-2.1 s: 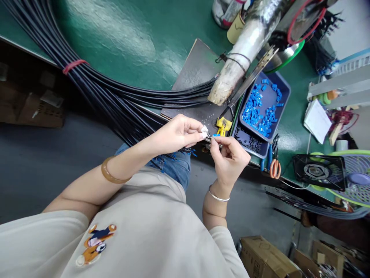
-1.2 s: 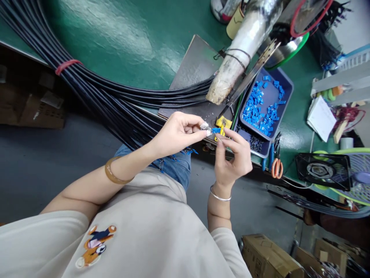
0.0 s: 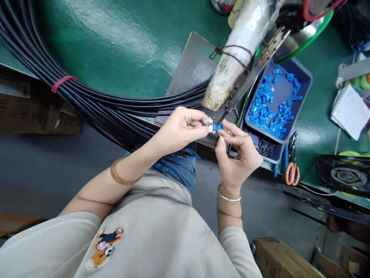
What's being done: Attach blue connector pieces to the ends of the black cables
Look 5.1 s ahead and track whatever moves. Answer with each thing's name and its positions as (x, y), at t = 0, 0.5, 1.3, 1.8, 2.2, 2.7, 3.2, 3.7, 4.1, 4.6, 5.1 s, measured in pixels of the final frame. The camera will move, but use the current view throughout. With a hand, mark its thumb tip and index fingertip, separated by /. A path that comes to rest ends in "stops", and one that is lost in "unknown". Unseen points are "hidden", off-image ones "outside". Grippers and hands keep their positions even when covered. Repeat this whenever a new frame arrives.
black cable: (198, 127) (195, 138) (198, 128) (198, 128) (198, 130) (197, 131) (199, 125) (199, 128) (196, 141) (193, 139) (198, 130)
blue connector piece: (219, 127) (217, 140) (219, 129) (220, 127) (218, 129) (218, 129) (221, 126) (219, 129) (219, 137) (219, 137) (220, 129)
left hand: (212, 130)/(209, 134) (210, 143)/(205, 148) (213, 130)/(208, 137) (212, 126)/(208, 134) (213, 129)/(208, 136) (213, 135)/(205, 140) (214, 130)/(209, 133) (211, 134)/(207, 137) (213, 144)/(212, 146) (211, 141)/(213, 144) (214, 130)/(208, 136)
right hand: (219, 140)/(221, 142) (224, 142)/(223, 139) (218, 141)/(219, 141) (219, 137)/(220, 137) (217, 139)/(219, 139) (218, 139)/(219, 141) (219, 135)/(219, 136) (218, 139)/(218, 141) (223, 142)/(222, 139) (257, 152)/(268, 145) (220, 140)/(222, 141)

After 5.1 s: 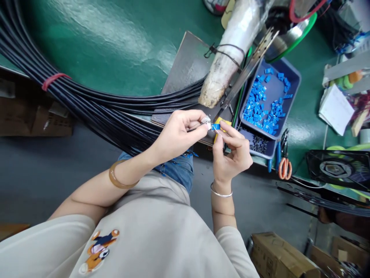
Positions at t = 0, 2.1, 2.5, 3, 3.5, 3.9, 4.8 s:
black cable: hidden (182, 111) (171, 193) (175, 139) (183, 137) (188, 136) (189, 140)
thin solder wire: (217, 132) hidden (267, 99) (266, 100) (258, 110) (267, 114) (242, 130)
small black plastic piece: hidden hidden hidden hidden hidden (261, 138) (216, 138)
left hand: (210, 127)/(205, 134) (185, 120)/(186, 118) (174, 198)/(165, 203) (190, 144)/(186, 141) (209, 141)/(199, 146) (208, 142)/(201, 143) (204, 144)/(200, 145)

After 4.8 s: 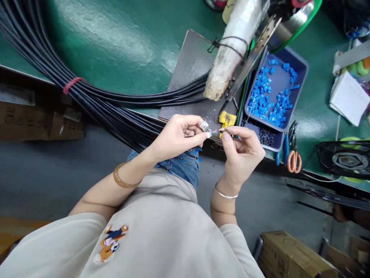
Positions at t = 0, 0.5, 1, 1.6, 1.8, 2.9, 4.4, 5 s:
black cable: (195, 134) (194, 136) (195, 134) (194, 135) (194, 135) (192, 136) (189, 125) (198, 125)
blue connector piece: hidden hidden hidden hidden hidden hidden (291, 103) (224, 129)
thin solder wire: (247, 120) hidden hidden hidden hidden (250, 126) (276, 91) (247, 122)
small black plastic piece: (222, 130) (218, 132) (219, 133) (218, 133) (217, 134) (214, 133) hidden hidden
left hand: (210, 136)/(206, 138) (209, 140)/(204, 143) (208, 138)/(204, 141) (208, 139)/(204, 141) (208, 139)/(204, 142) (210, 138)/(208, 139) (207, 129)/(204, 132) (211, 132)/(207, 133)
right hand: (224, 132)/(225, 132) (220, 133)/(222, 131) (220, 134)/(221, 133) (219, 133)/(221, 133) (219, 134)/(220, 133) (217, 133)/(218, 136) (287, 106)/(291, 109) (225, 135)/(226, 136)

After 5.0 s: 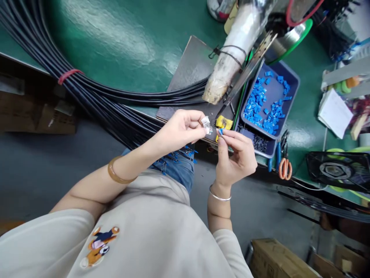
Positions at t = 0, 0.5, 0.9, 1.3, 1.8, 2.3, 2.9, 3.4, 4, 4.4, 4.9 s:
black cable: (195, 127) (195, 127) (197, 123) (199, 119) (200, 115) (199, 117) (199, 118) (199, 119) stops
blue connector piece: (220, 132) (216, 134) (216, 124) (219, 120) (221, 117) (219, 119) stops
thin solder wire: (243, 127) (242, 130) (219, 132) (219, 129) (220, 125) (220, 126) (219, 126) (219, 126) (255, 83) (255, 85) (256, 81)
left hand: (207, 135)/(204, 135) (209, 134)/(203, 133) (211, 129)/(207, 132) (212, 124)/(209, 127) (212, 121)/(209, 124) (210, 123)/(208, 126) (209, 125)/(208, 127) (209, 124)/(205, 126) (210, 125)/(208, 128) stops
right hand: (221, 139)/(222, 139) (218, 140)/(219, 141) (217, 137)/(218, 139) (219, 133)/(219, 137) (219, 131)/(219, 133) (220, 130)/(219, 133) (220, 129)/(220, 132) (218, 130)/(219, 133) (218, 129)/(218, 130) stops

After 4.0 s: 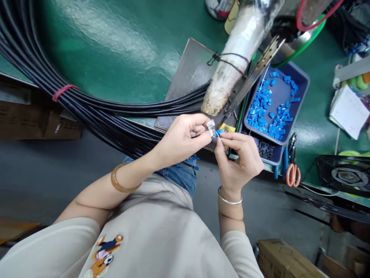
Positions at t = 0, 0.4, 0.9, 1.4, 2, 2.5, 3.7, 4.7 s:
black cable: (198, 133) (198, 132) (199, 133) (198, 142) (200, 169) (192, 148) stops
blue connector piece: (219, 132) (221, 131) (220, 132) (218, 144) (224, 168) (221, 150) (215, 150) (216, 153)
left hand: (210, 136)/(208, 140) (211, 135)/(209, 138) (213, 135)/(208, 139) (209, 150)/(204, 152) (209, 173)/(206, 177) (209, 156)/(203, 155) (207, 152)/(202, 156) (206, 154)/(204, 160)
right hand: (219, 140)/(219, 143) (219, 139)/(220, 143) (220, 138)/(219, 141) (228, 145)/(231, 149) (227, 159)/(231, 163) (239, 155)/(234, 155) (221, 145)/(217, 148) (221, 146)/(219, 151)

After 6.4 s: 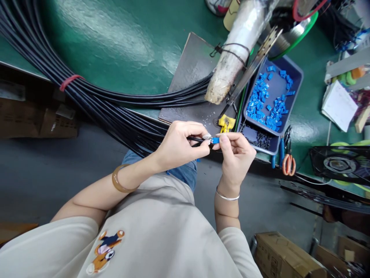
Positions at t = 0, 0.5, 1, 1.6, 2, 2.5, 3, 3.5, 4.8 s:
black cable: (195, 139) (194, 137) (195, 133) (201, 117) (202, 115) (201, 119) stops
blue connector piece: (216, 141) (215, 138) (215, 133) (222, 119) (223, 116) (221, 120) (221, 121) (223, 119) (220, 121)
thin solder wire: (244, 125) (241, 140) (248, 126) (257, 93) (257, 88) (257, 90) (258, 83) (257, 82) (257, 87)
left hand: (204, 143)/(203, 149) (205, 140)/(203, 145) (205, 136)/(201, 141) (213, 122)/(212, 127) (218, 119)/(215, 123) (212, 122)/(212, 127) (212, 124)/(214, 127) (213, 123)/(214, 126) (213, 120)/(212, 127)
right hand: (220, 135)/(218, 137) (209, 149)/(209, 139) (241, 150)/(256, 140) (223, 132)/(225, 135) (224, 130)/(227, 134) (223, 131)/(225, 134) (224, 130)/(227, 132) (223, 129)/(224, 130) (221, 131)/(221, 132)

